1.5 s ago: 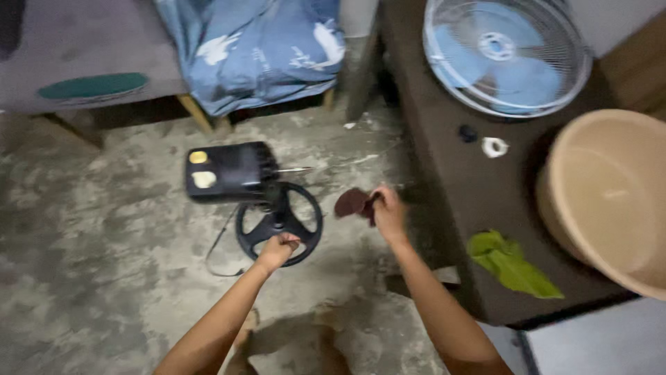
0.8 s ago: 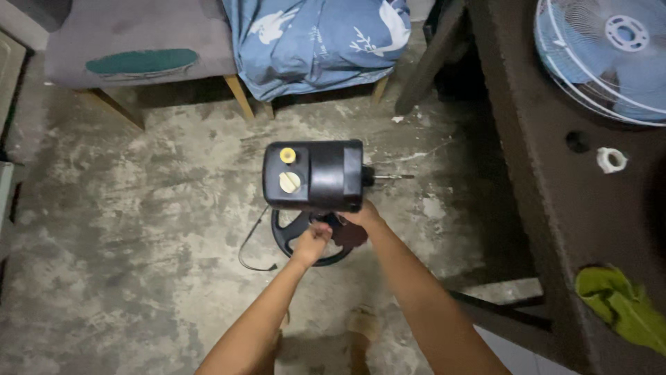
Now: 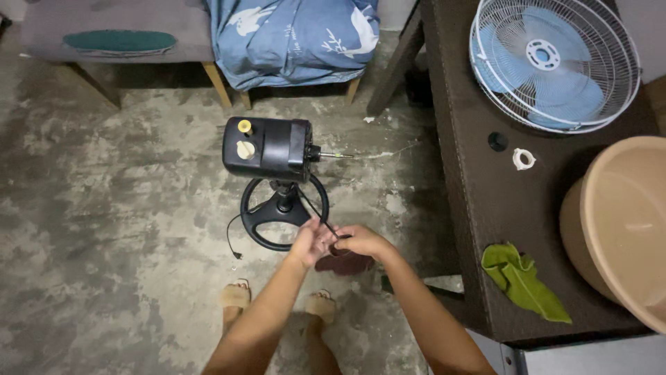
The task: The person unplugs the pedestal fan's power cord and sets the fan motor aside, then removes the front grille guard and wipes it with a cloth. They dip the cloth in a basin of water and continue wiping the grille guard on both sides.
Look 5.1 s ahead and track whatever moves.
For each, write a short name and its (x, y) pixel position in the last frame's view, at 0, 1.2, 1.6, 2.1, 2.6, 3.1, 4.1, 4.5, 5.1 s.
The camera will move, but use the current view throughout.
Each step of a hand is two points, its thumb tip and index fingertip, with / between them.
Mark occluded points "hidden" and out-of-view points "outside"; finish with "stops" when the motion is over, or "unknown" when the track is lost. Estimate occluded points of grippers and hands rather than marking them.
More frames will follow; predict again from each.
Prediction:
black power cord with plug: (321, 219) (309, 243) (326, 239) (328, 241) (310, 247) (304, 246) (301, 247) (307, 256) (278, 229)
maroon cloth: (343, 261) (316, 257) (351, 285) (349, 287) (348, 304) (341, 305) (335, 295) (340, 241) (285, 294)
left hand: (318, 209)/(327, 212) (300, 219)/(310, 227) (302, 193)/(313, 198) (288, 216)/(296, 214) (257, 222)/(277, 223) (259, 229)/(277, 232) (273, 242)/(280, 239) (275, 246)/(285, 247) (227, 238)/(245, 236)
right hand: (336, 246)/(332, 242) (316, 249)/(314, 246) (348, 269)/(351, 264) (350, 271)/(354, 267) (347, 283)/(350, 278) (337, 286)/(339, 280) (324, 278)/(330, 270) (366, 218)/(358, 218) (284, 291)/(280, 279)

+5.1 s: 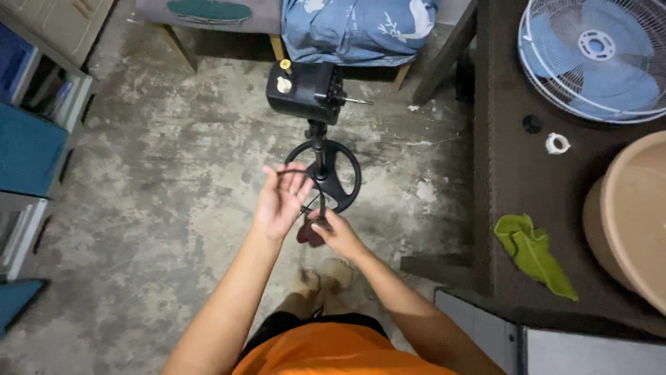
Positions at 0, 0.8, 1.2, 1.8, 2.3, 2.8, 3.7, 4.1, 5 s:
black power cord with plug: (313, 183) (292, 203) (307, 209) (273, 196) (306, 200) (345, 191) (404, 204) (392, 207) (327, 208)
maroon cloth: (311, 231) (301, 205) (344, 270) (384, 266) (368, 196) (438, 235) (520, 179) (526, 187) (526, 187)
green cloth: (532, 253) (532, 253) (532, 253) (532, 253) (532, 253) (532, 253) (532, 253) (496, 242) (413, 221)
left hand: (272, 171)/(287, 172) (305, 200)/(317, 198) (281, 180)/(301, 183) (215, 175)/(237, 169) (276, 184)/(293, 183) (288, 164)/(309, 163) (358, 175)/(378, 176) (348, 176)/(366, 178) (281, 173)/(302, 174)
right hand: (311, 228)/(309, 218) (311, 217)/(311, 201) (344, 236)/(343, 232) (374, 244)/(374, 236) (372, 205)/(371, 204) (428, 250)/(445, 235) (508, 196)/(542, 183) (501, 245)/(502, 217) (431, 216)/(426, 208)

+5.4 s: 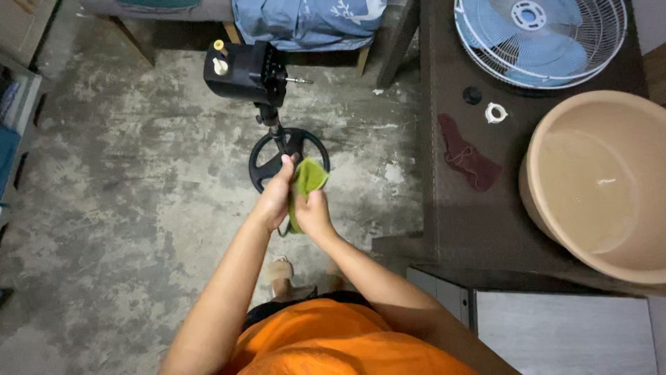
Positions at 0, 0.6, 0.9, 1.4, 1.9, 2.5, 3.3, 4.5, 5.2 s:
black power cord with plug: (283, 225) (304, 203) (293, 211) (204, 154) (279, 204) (177, 190) (268, 178) (280, 178) (299, 176)
green cloth: (307, 182) (322, 177) (371, 156) (356, 174) (306, 182) (331, 173) (297, 158) (351, 192) (472, 242)
left hand: (285, 162)/(304, 161) (305, 209)/(303, 214) (253, 239)/(238, 257) (142, 203)/(142, 190) (284, 209)/(279, 201) (118, 212)/(131, 219) (272, 193)/(274, 201) (304, 175)/(305, 182) (306, 192)/(307, 184)
right hand: (296, 190)/(297, 177) (335, 155)/(331, 151) (377, 147)/(377, 143) (360, 165)/(365, 158) (310, 168)/(301, 165) (331, 155)/(336, 151) (298, 145)/(295, 147) (362, 201)/(370, 188) (412, 203)/(426, 183)

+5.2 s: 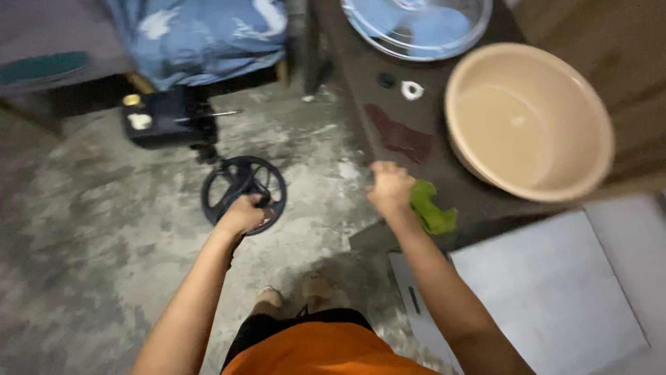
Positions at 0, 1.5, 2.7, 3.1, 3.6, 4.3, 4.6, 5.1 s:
black pedestal fan motor and stand: (174, 121) (174, 121) (161, 123) (150, 124) (190, 148) (176, 108) (183, 103) (173, 117)
black power cord with plug: (258, 200) (180, 113) (172, 92) stops
left hand: (270, 213)/(268, 205) (185, 112)/(179, 93) (168, 145)/(151, 139) (162, 159)/(151, 165) (165, 172)/(159, 173) (144, 124)/(136, 117) (155, 108)/(156, 101) (158, 117)/(140, 108)
right hand: (370, 189)/(376, 168) (189, 134)/(186, 117) (216, 147)/(188, 100) (203, 145)/(157, 96) (253, 168)/(248, 156) (207, 137)/(203, 133) (202, 142)/(214, 136) (222, 166)/(229, 136)

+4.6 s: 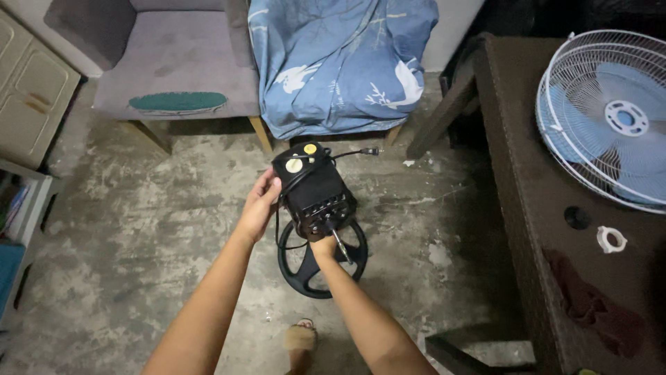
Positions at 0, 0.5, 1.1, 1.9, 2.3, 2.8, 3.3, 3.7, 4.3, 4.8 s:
black pedestal fan motor and stand: (314, 194) (303, 214) (305, 230) stops
maroon cloth: (593, 307) (593, 307) (593, 307) (593, 307) (593, 307) (593, 307) (571, 309) (577, 306) outside outside
white wire fan grille with center ring: (625, 118) (625, 118) (625, 118) (620, 117) (610, 121) outside (632, 149) (596, 202) outside outside
left hand: (277, 181)/(278, 168) (278, 194)/(263, 179) (436, 243)/(426, 224) (511, 150)/(488, 146) (500, 158)/(485, 156) (538, 133)/(518, 120) (458, 219)/(443, 180) (424, 262)/(408, 219) outside/(395, 340) outside
right hand: (307, 215)/(320, 207) (321, 244)/(337, 213) (486, 274)/(489, 259) (587, 198)/(569, 201) (579, 212)/(577, 212) (658, 207)/(663, 203) (555, 298)/(568, 283) (552, 294)/(563, 289) outside outside

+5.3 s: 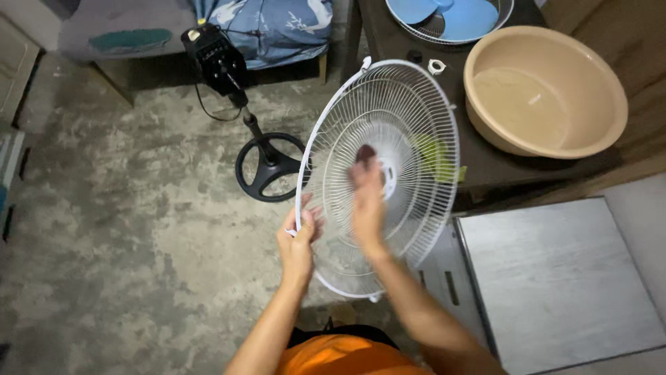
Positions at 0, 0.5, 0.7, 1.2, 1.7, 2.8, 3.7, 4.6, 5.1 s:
maroon cloth: (363, 165) (357, 191) (330, 213) (322, 182) (332, 177) (405, 147) (503, 85) (487, 87) (527, 138)
white wire fan grille with center ring: (382, 178) (370, 205) (354, 205) (345, 198) (347, 189) (425, 161) (544, 70) (543, 68) (524, 108)
left hand: (307, 211)/(308, 198) (305, 237)/(304, 225) (290, 233)/(291, 223) (276, 228)/(280, 216) (275, 224)/(278, 208) (323, 169)/(335, 158) (450, 76)/(454, 78) (452, 56)/(463, 64) (443, 87)/(452, 101)
right hand: (357, 192)/(371, 160) (361, 192)/(357, 173) (336, 226)/(327, 209) (312, 203)/(308, 183) (326, 185)/(325, 170) (393, 166)/(397, 143) (512, 87)/(509, 65) (482, 98)/(485, 78) (522, 140)/(536, 124)

